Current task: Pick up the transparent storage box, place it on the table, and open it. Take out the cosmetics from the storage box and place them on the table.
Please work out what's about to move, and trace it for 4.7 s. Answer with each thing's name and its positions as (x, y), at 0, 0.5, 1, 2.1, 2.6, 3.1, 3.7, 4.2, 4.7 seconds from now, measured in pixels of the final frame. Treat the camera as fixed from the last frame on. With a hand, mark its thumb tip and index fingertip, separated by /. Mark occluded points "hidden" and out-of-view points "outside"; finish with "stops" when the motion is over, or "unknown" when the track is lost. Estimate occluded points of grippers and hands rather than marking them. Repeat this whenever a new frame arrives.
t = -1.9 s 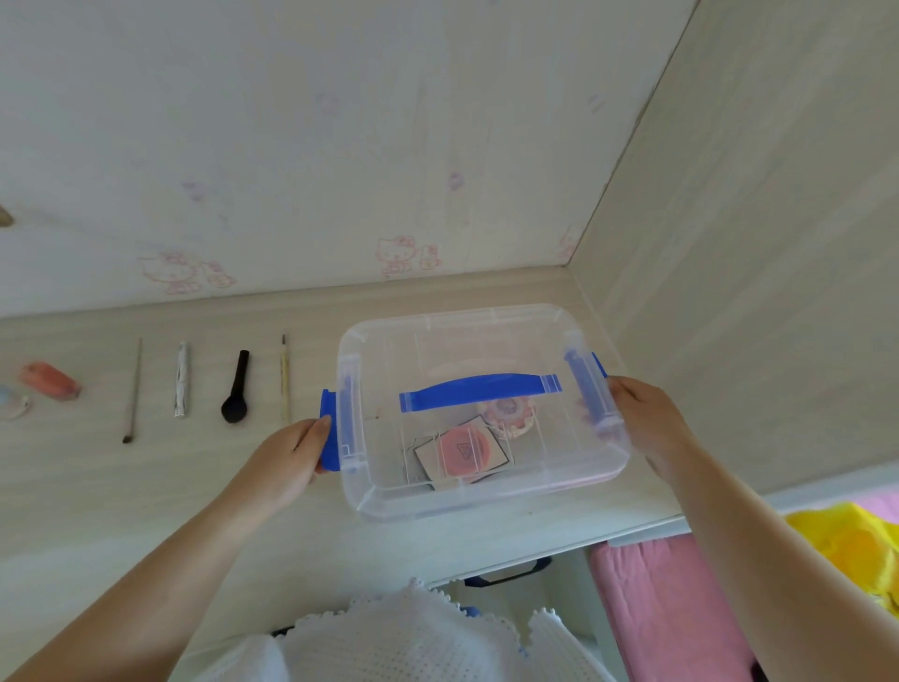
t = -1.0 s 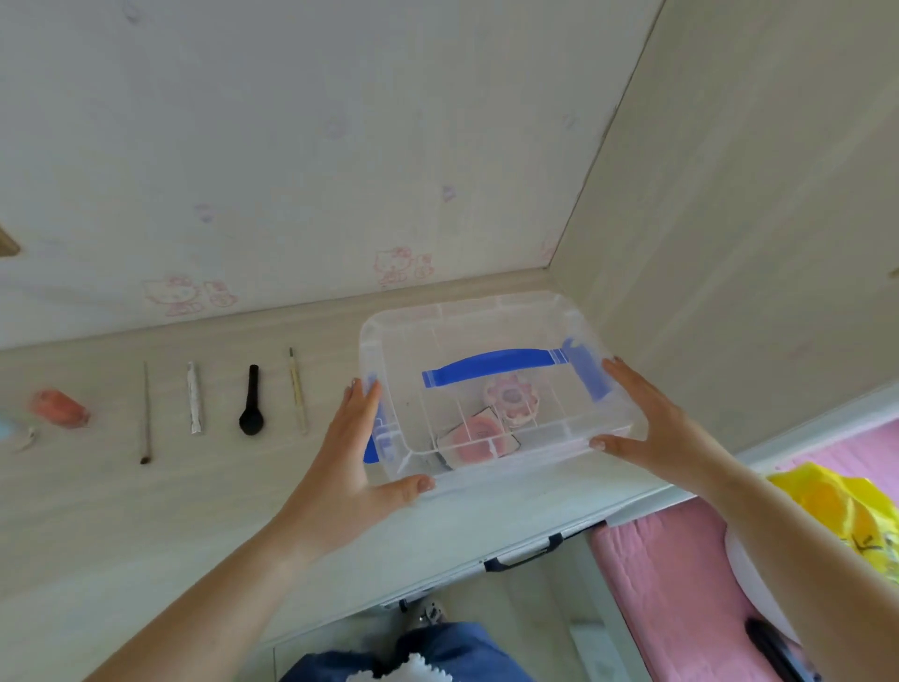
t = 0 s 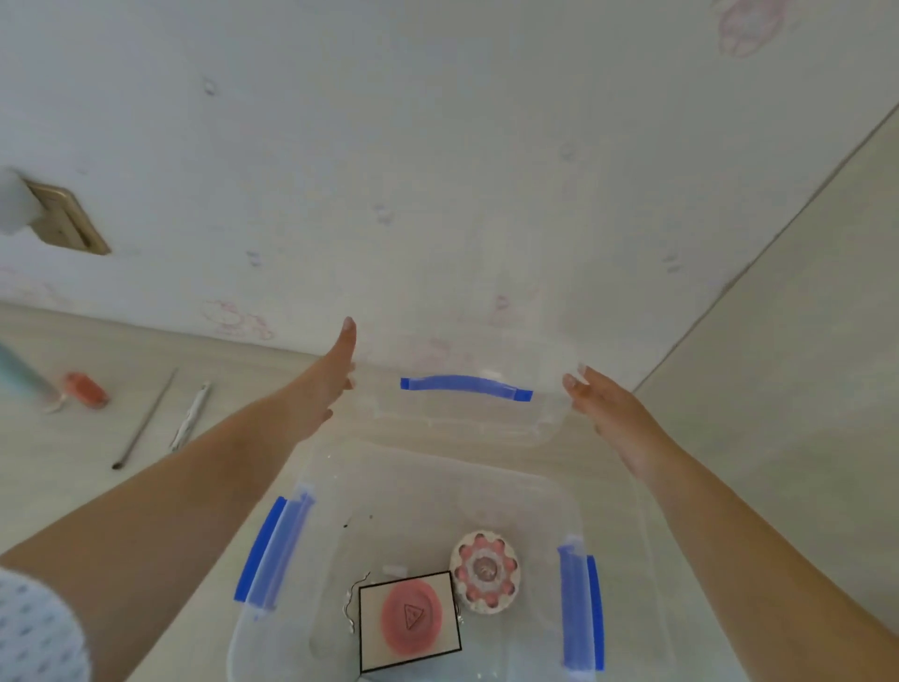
clear lid with blue handle: (464, 385) (467, 424) (467, 438) stops
round pink blush compact: (412, 616) (412, 616) (412, 616) (419, 602) (414, 578) (287, 466) outside outside outside
cream rectangular palette with black edges: (409, 623) (409, 623) (409, 623) (409, 623) (413, 611) (416, 498) (14, 483) outside (8, 514)
left hand: (353, 315)/(358, 364) (384, 353)/(377, 397) (395, 370)/(381, 400) (417, 628)/(403, 586) (410, 603)/(400, 542) (315, 478)/(297, 450) outside outside outside
right hand: (561, 373)/(575, 362) (544, 404)/(565, 403) (547, 422)/(553, 420) (444, 623)/(439, 550) (422, 597)/(448, 573) (440, 469)/(461, 473) (65, 472)/(56, 469) outside/(6, 543) outside/(34, 531)

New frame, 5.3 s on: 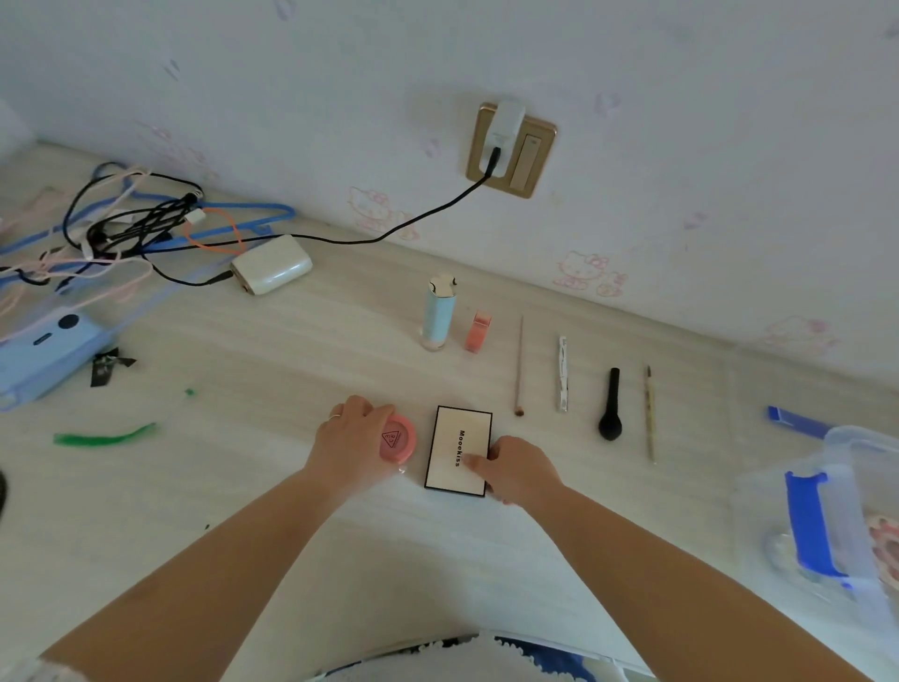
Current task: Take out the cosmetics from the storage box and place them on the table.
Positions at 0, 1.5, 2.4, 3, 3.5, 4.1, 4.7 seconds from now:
ornate silver and blue makeup case: (796, 557) (796, 557) (817, 574) (827, 584) outside (684, 498) (557, 506)
round pink and white cake-shaped compact: (885, 548) (885, 548) (879, 563) (892, 578) outside (852, 453) (633, 508)
left hand: (407, 462)/(393, 405) outside (813, 582)/(806, 525) (804, 561)/(807, 527) outside (680, 512)/(653, 480) (553, 521)/(534, 497)
right hand: (464, 453)/(489, 474) outside (895, 548)/(855, 520) outside/(872, 520) outside (869, 454)/(889, 426) (653, 516)/(657, 507)

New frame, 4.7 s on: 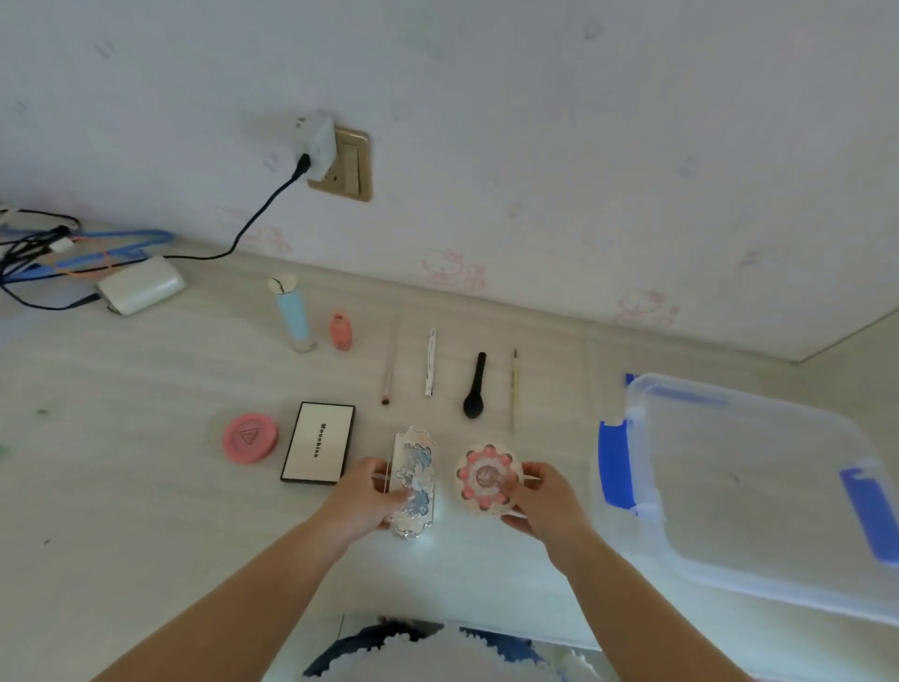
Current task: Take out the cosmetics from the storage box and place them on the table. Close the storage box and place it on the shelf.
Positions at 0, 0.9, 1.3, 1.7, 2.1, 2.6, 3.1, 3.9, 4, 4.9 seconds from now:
clear lid with blue handle: (681, 389) (681, 389) (681, 389) (681, 389) (681, 389) (681, 389) (683, 386) (793, 353) (805, 369) (779, 488)
ornate silver and blue makeup case: (412, 482) (418, 447) (423, 442) (455, 476) stops
left hand: (409, 497)/(395, 478) (424, 479)/(397, 443) (435, 462)/(404, 398) (532, 390)/(536, 357) (621, 351)/(619, 330) (622, 377)/(601, 360) (619, 371)/(598, 350) (651, 283)/(643, 289) (647, 314)/(635, 318) (665, 496)/(639, 443)
right hand: (501, 481)/(508, 473) (494, 466)/(500, 459) (504, 452)/(526, 432) (611, 384)/(618, 355) (843, 362)/(828, 336) (797, 404)/(778, 384) (776, 398)/(772, 381) outside outside outside

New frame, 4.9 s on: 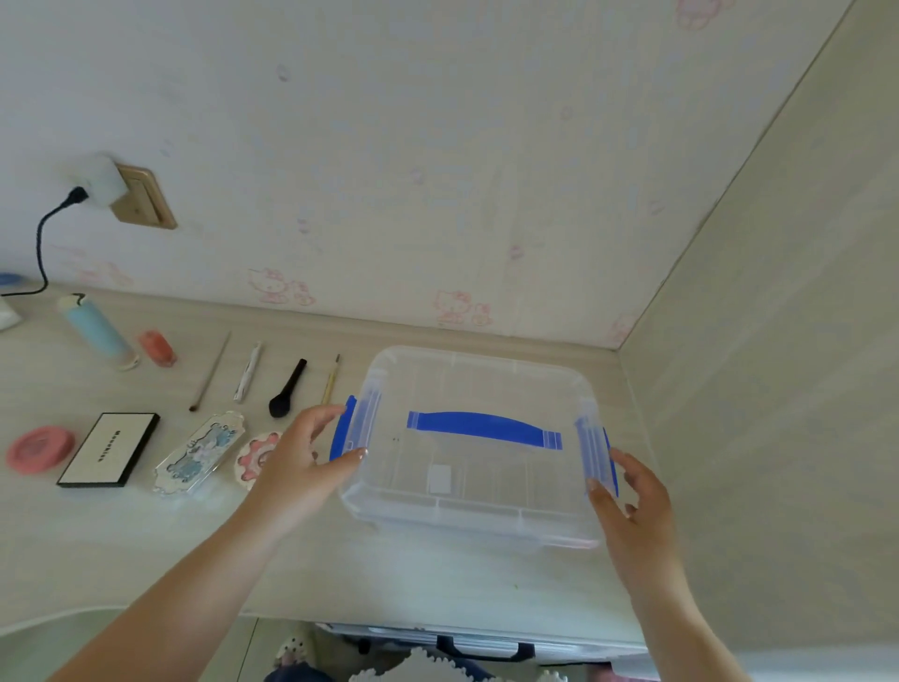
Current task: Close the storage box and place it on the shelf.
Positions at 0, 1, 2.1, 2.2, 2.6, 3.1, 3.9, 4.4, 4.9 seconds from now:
clear storage box with blue latches: (475, 464) (476, 464) (473, 482) (470, 471) (463, 367) outside hidden hidden hidden
clear lid with blue handle: (480, 437) (480, 437) (480, 430) (478, 409) (484, 254) outside hidden hidden hidden
left hand: (364, 450)/(350, 406) (369, 438)/(372, 407) (394, 478)/(347, 409) (381, 451)/(337, 389) (303, 274)/(312, 220) outside unknown
right hand: (590, 480)/(603, 446) (592, 480)/(594, 454) (594, 519)/(583, 461) (606, 502)/(585, 436) (587, 373)/(648, 278) outside unknown

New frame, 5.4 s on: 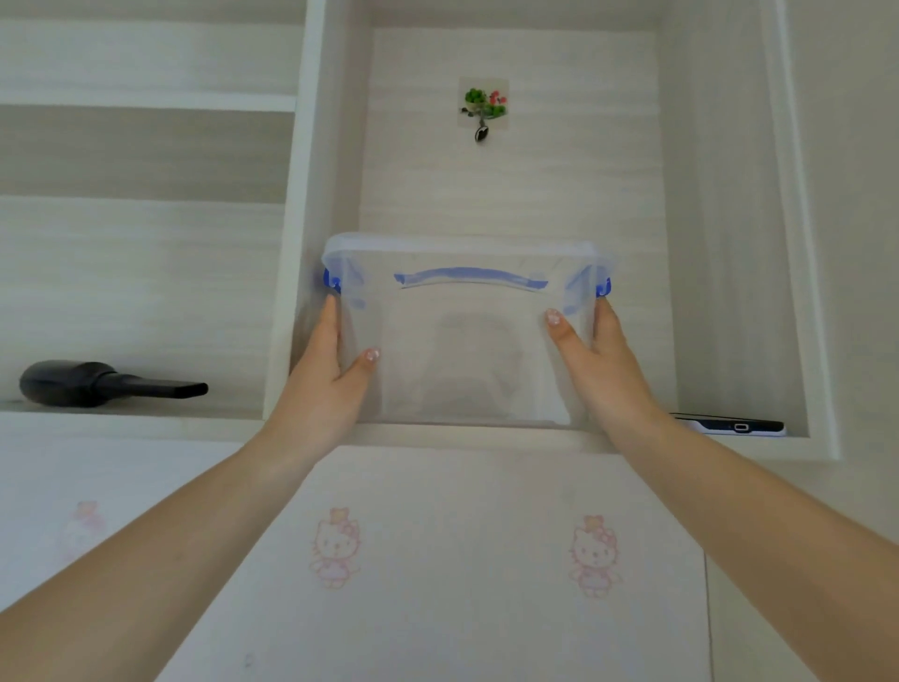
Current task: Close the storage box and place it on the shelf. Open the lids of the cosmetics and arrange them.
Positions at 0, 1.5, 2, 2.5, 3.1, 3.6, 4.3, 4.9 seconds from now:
left hand: (379, 343)/(349, 280) outside outside outside outside outside outside outside
right hand: (552, 307)/(577, 277) outside outside outside outside outside outside outside

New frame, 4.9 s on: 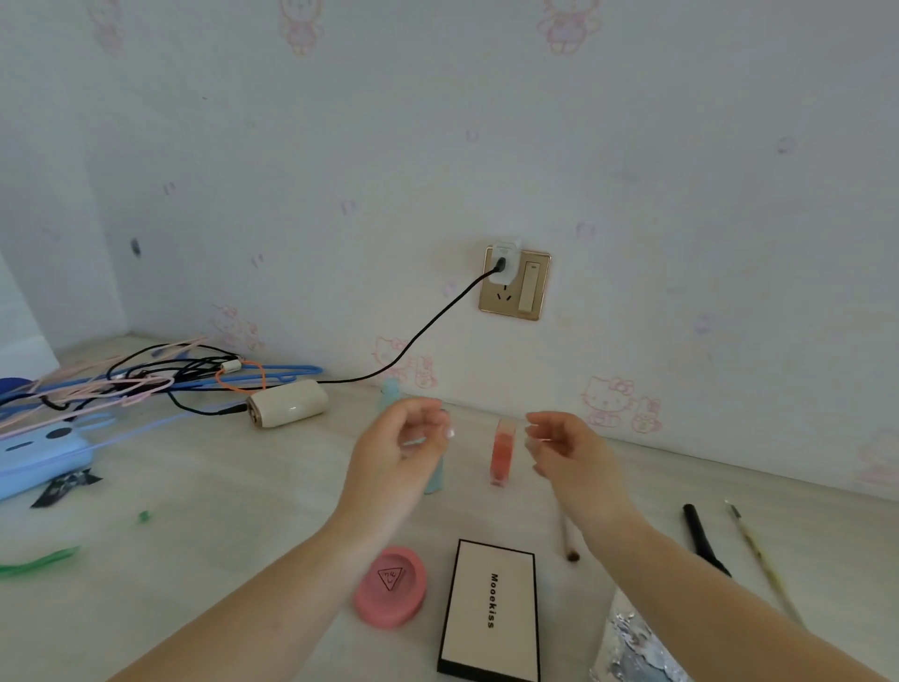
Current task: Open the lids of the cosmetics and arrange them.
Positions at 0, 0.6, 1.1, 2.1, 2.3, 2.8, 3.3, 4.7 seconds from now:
coral lip gloss tube: (500, 463) (501, 465) (537, 472) (534, 527) (519, 529) (497, 485) (498, 481) (500, 477)
coral lip gloss cap with applicator: (506, 432) (507, 436) (560, 447) (584, 523) (568, 517) (570, 457) (530, 446) (520, 461)
left hand: (448, 428)/(447, 407) (525, 484)/(521, 448) (555, 484)/(551, 486) (549, 534)/(557, 528) (529, 532)/(537, 526) (504, 491)/(514, 487) (503, 477)/(501, 479) (568, 532)/(552, 546)
right hand: (530, 440)/(524, 420) (503, 437)/(501, 435) (546, 416)/(561, 454) (555, 488)/(560, 489) (559, 512)/(542, 496) (577, 452)/(557, 453) (515, 456)/(524, 443) (594, 524)/(586, 526)

